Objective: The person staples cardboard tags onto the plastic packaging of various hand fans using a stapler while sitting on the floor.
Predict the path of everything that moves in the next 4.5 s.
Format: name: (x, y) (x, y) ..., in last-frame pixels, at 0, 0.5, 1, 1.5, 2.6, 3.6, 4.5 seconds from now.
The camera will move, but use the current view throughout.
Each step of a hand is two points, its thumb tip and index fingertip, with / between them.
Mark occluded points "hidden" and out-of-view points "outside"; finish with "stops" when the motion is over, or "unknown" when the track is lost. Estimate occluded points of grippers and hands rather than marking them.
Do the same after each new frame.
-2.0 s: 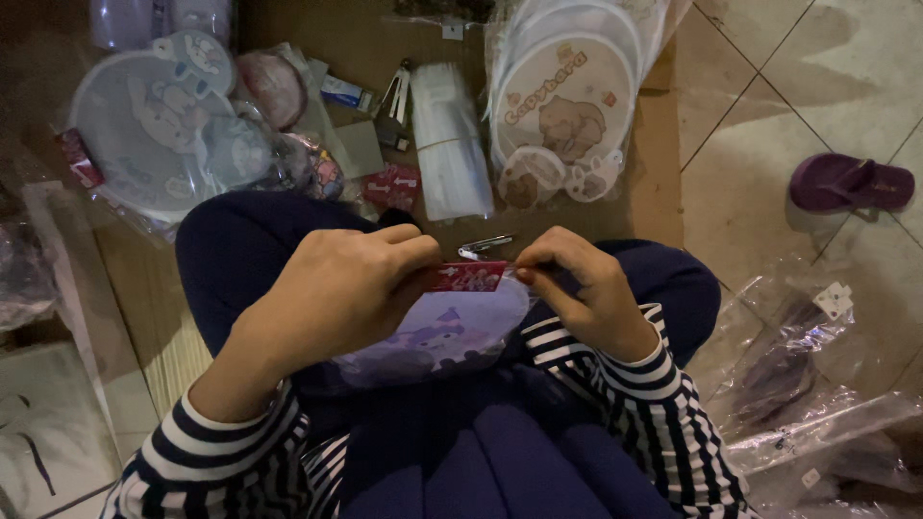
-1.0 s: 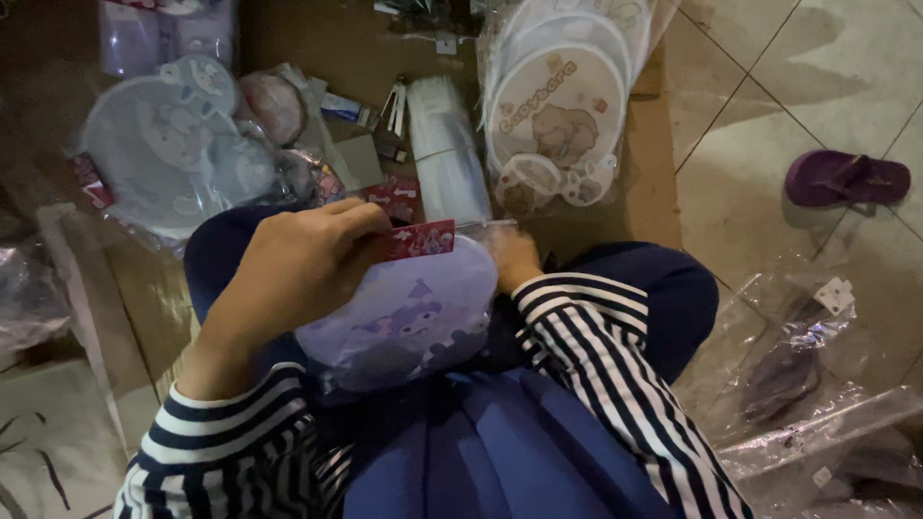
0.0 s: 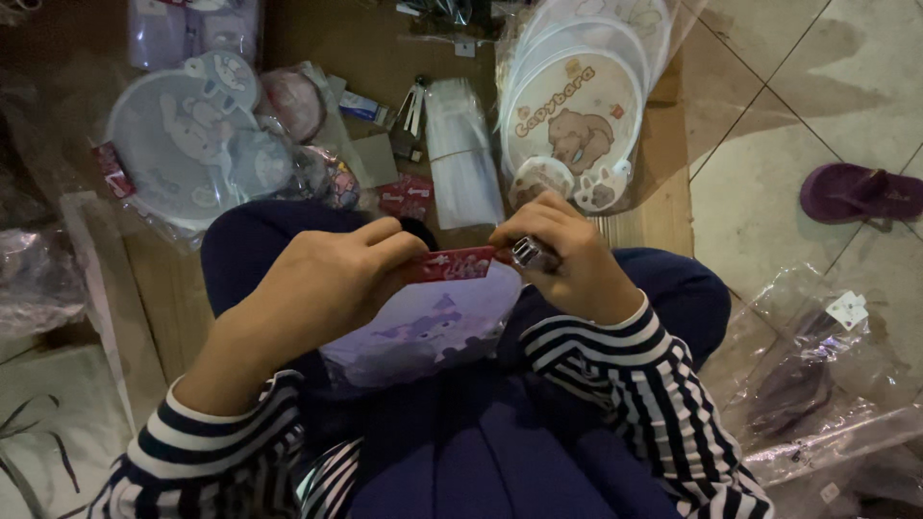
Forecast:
purple cartoon fan in plastic bag: (421, 320) (421, 319) (425, 319) (420, 322) (444, 327) (456, 284) (457, 289)
small metal stapler: (534, 255) (541, 252) (542, 250) (623, 212) (534, 203) (530, 194) (483, 222)
red cardboard tag: (454, 265) (460, 260) (458, 259) (455, 255) (477, 264) (461, 248) (451, 257)
left hand: (418, 270)/(410, 269) (421, 265)/(410, 256) (422, 266)/(406, 265) (420, 266)/(402, 272) (442, 285)/(431, 290) (426, 277)/(418, 288) (436, 278)/(424, 289)
right hand: (503, 251)/(488, 244) (502, 247)/(498, 247) (500, 245)/(500, 244) (645, 188)/(581, 166) (532, 161)/(511, 218) (542, 160)/(506, 192) (452, 199)/(450, 241)

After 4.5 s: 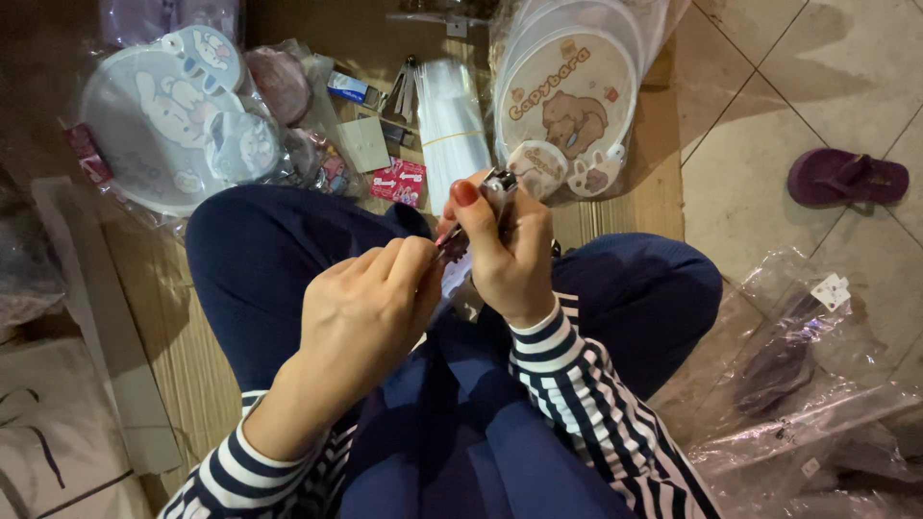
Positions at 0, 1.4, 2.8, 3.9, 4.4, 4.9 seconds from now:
purple cartoon fan in plastic bag: (456, 274) (439, 301) (126, 137) stops
small metal stapler: (483, 205) (494, 208) (483, 248) (499, 248) stops
capybara fan in plastic bag: (565, 114) (565, 114) (565, 114) (564, 119) (624, 80) (424, 282)
red cardboard tag: (448, 242) (463, 252) (41, 159) stops
left hand: (434, 263)/(423, 274) (463, 305)/(439, 245) (414, 227)/(401, 204) (419, 212)/(418, 197) (422, 180)/(414, 159) (366, 200)/(390, 181)
right hand: (451, 181)/(449, 225) (497, 168)/(477, 216) (494, 261)/(490, 235) (603, 148)/(652, 132) (656, 148)/(683, 125) (565, 247)/(537, 238)

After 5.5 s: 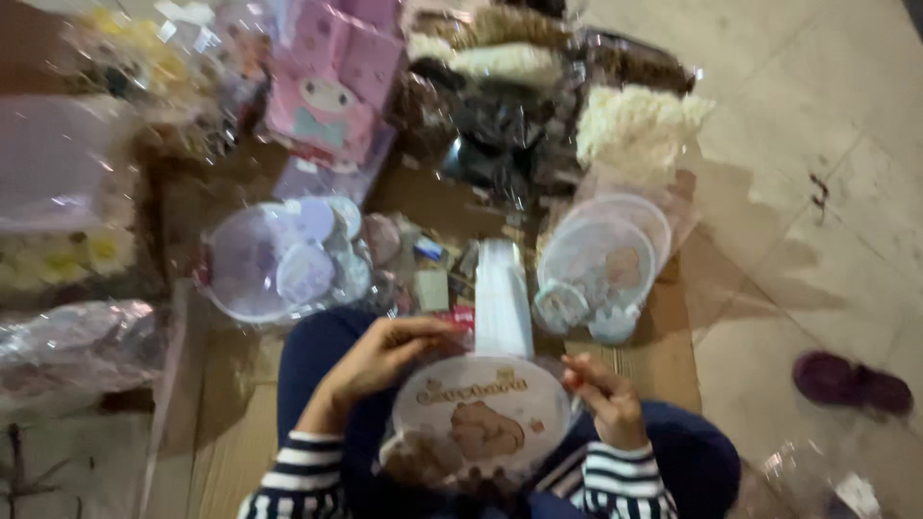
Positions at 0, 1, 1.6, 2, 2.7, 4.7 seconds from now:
capybara fan in plastic bag: (479, 422) (483, 418) (488, 413) (413, 429) (451, 481) (509, 434)
red cardboard tag: hidden (462, 317) (462, 317) (462, 317) (462, 317) (577, 299)
left hand: (439, 340)/(457, 337) (456, 351)/(471, 342) (476, 360)/(485, 326) (525, 443)/(522, 432) outside (465, 438)/(493, 428)
right hand: (576, 383)/(571, 361) (562, 377)/(560, 365) (545, 372)/(540, 370) (544, 430)/(551, 429) outside (564, 327)/(573, 283)

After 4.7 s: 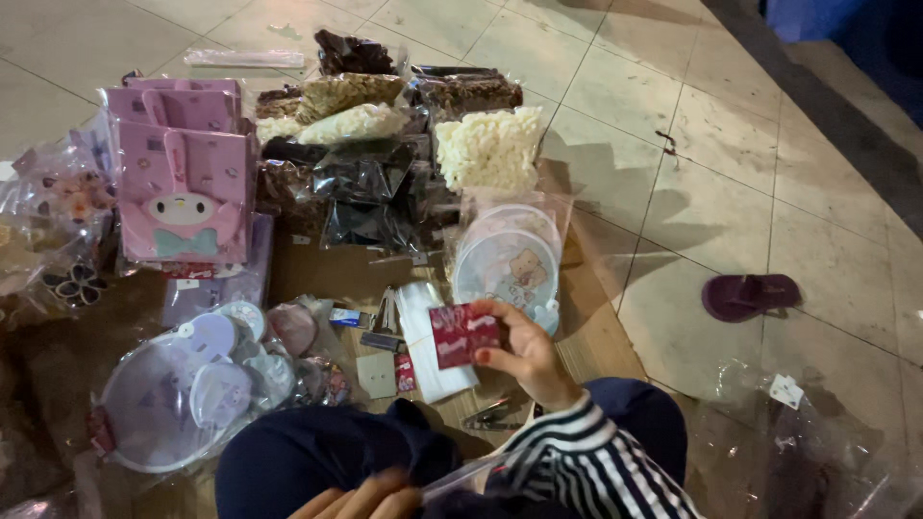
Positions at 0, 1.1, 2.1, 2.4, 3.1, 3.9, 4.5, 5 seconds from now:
capybara fan in plastic bag: (454, 483) (472, 463) (462, 456) (456, 452) (439, 469) (442, 460) (437, 461) (422, 456)
red cardboard tag: (464, 334) (467, 426) (452, 427) (452, 426) (462, 420) (452, 417) (449, 419) (447, 407)
left hand: (409, 509)/(434, 486) (448, 463)/(470, 432) (437, 429)/(437, 421) (426, 439)/(434, 412) (458, 406)/(459, 399) (435, 403)/(440, 394) (423, 421)/(432, 403) (390, 416)/(411, 392)
right hand: (473, 357)/(468, 314) (491, 420)/(477, 411) (479, 417)/(466, 408) (480, 413)/(474, 405) (476, 411)/(471, 409) (498, 409)/(488, 400) (478, 416)/(475, 408) (491, 394)/(483, 400)

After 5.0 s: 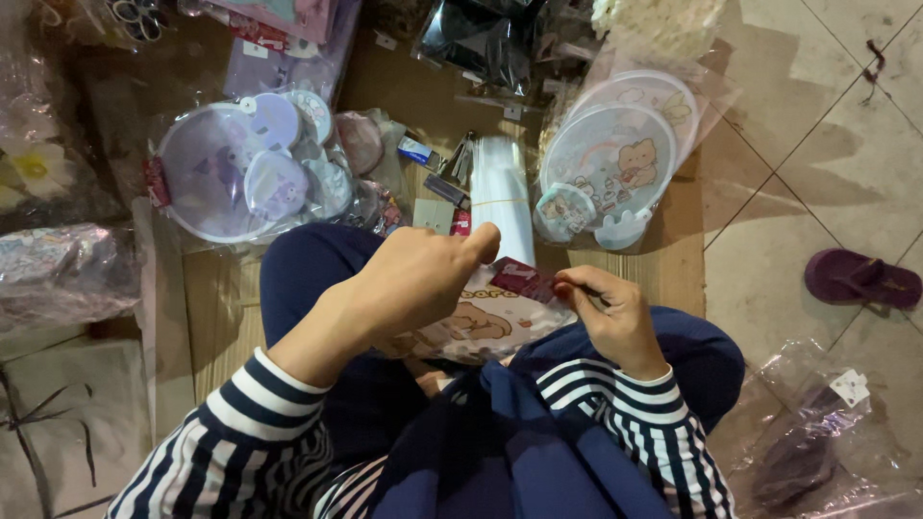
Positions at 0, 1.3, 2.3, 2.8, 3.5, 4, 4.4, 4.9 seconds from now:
capybara fan in plastic bag: (469, 317) (465, 324) (465, 334) (483, 331) (480, 323) (488, 322) (494, 323) (465, 307)
red cardboard tag: (522, 280) (521, 282) (524, 299) (538, 306) (524, 299) (528, 299) (537, 298) (500, 268)
left hand: (449, 267)/(479, 250) (490, 264)/(483, 259) (504, 307)/(515, 257) (495, 309)/(508, 286) (481, 287)/(493, 282) (489, 290)/(501, 286) (500, 299)/(506, 294) (453, 262)/(472, 258)
right hand: (560, 283)/(549, 285) (559, 290)/(550, 276) (545, 316)/(537, 299) (553, 320)/(556, 311) (541, 306)/(546, 305) (538, 316)/(545, 293) (540, 299)/(541, 298) (538, 299)/(541, 284)

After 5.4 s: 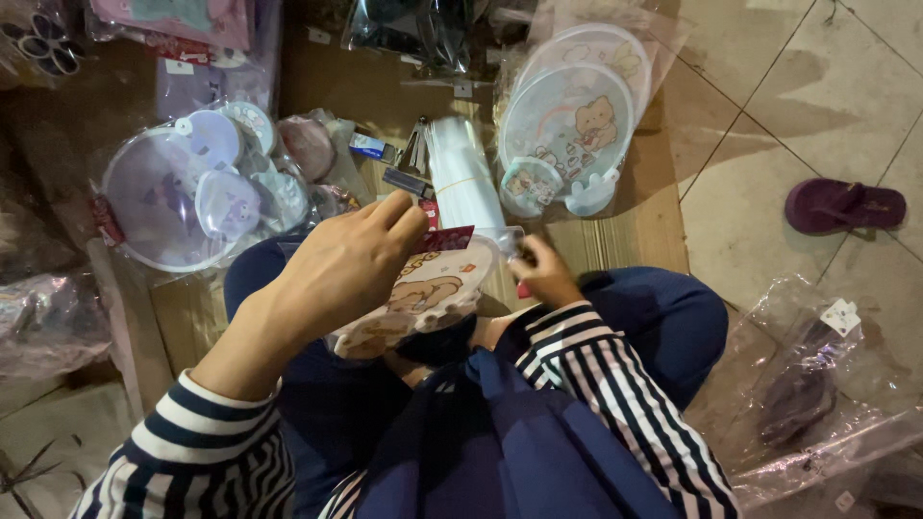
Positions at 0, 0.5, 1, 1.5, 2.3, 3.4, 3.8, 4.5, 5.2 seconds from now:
small metal stapler: (521, 265) (551, 241) (558, 236) (574, 222) (525, 212) (506, 214) (487, 218) (481, 233) (544, 212)
capybara fan in plastic bag: (418, 293) (423, 294) (428, 292) (436, 292) (454, 289) (439, 303) (437, 298) (446, 285) (417, 314)
red cardboard tag: (447, 239) (444, 243) (452, 243) (458, 247) (475, 249) (458, 258) (454, 253) (450, 271) (417, 229)
left hand: (407, 245)/(403, 241) (413, 250)/(399, 247) (414, 253)/(407, 254) (418, 259)/(414, 259) (442, 267)/(441, 262) (422, 283)/(405, 284) (414, 286)/(411, 289) (434, 304)/(427, 306) (398, 309)/(407, 255)
right hand: (511, 268)/(511, 251) (502, 243)/(512, 212) (510, 231)/(509, 225) (574, 193)/(564, 181) (530, 170)/(506, 210) (500, 171)/(485, 222) (466, 189)/(457, 233) (465, 195)/(458, 251) (577, 166)/(548, 176)

